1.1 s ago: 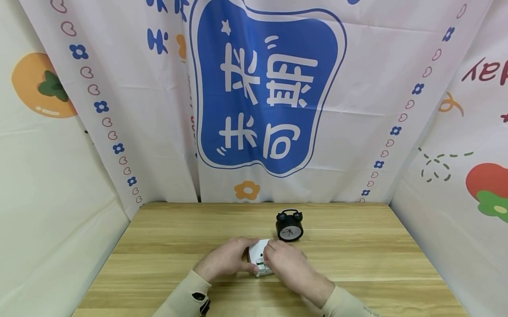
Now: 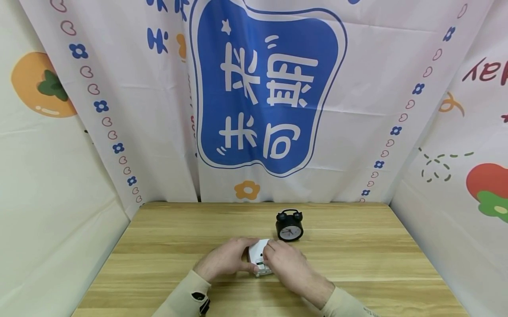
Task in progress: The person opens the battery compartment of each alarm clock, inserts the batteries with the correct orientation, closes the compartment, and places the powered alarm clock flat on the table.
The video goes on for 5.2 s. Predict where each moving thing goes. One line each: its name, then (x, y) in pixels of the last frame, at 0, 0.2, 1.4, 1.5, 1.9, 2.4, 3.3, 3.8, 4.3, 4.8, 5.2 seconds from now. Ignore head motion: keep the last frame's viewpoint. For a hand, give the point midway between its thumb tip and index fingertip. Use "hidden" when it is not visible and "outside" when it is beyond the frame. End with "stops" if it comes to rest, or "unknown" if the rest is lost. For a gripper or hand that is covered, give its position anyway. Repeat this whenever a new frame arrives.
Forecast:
white square alarm clock: (261, 256) (261, 256) (263, 256) (263, 256) (263, 255) (264, 252) (270, 253) (271, 247) (269, 242) (269, 235) (266, 231)
left hand: (253, 254) (253, 255) (253, 255) (254, 255) (254, 257) (254, 254) (259, 251) (259, 243) (257, 239) (254, 236) (252, 235)
right hand: (261, 257) (261, 259) (262, 269) (263, 270) (262, 268) (267, 249) (269, 244) (271, 241) (272, 237) (273, 230) (273, 227)

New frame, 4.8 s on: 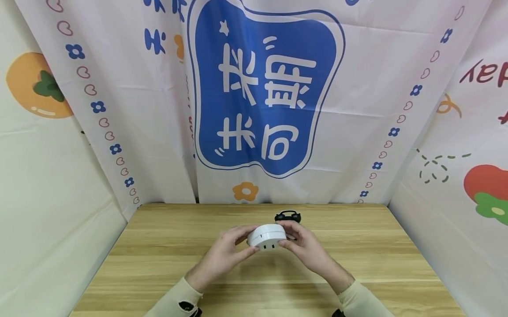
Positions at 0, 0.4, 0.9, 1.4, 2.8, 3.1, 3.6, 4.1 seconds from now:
white square alarm clock: (267, 237) (264, 233) (263, 232) (263, 239) (266, 248) (265, 252) (264, 257) (257, 244)
left hand: (253, 238) (250, 237) (253, 240) (258, 250) (251, 233) (253, 236) (253, 241) (244, 232)
right hand: (271, 232) (272, 228) (272, 229) (268, 232) (268, 238) (266, 241) (264, 244) (271, 236)

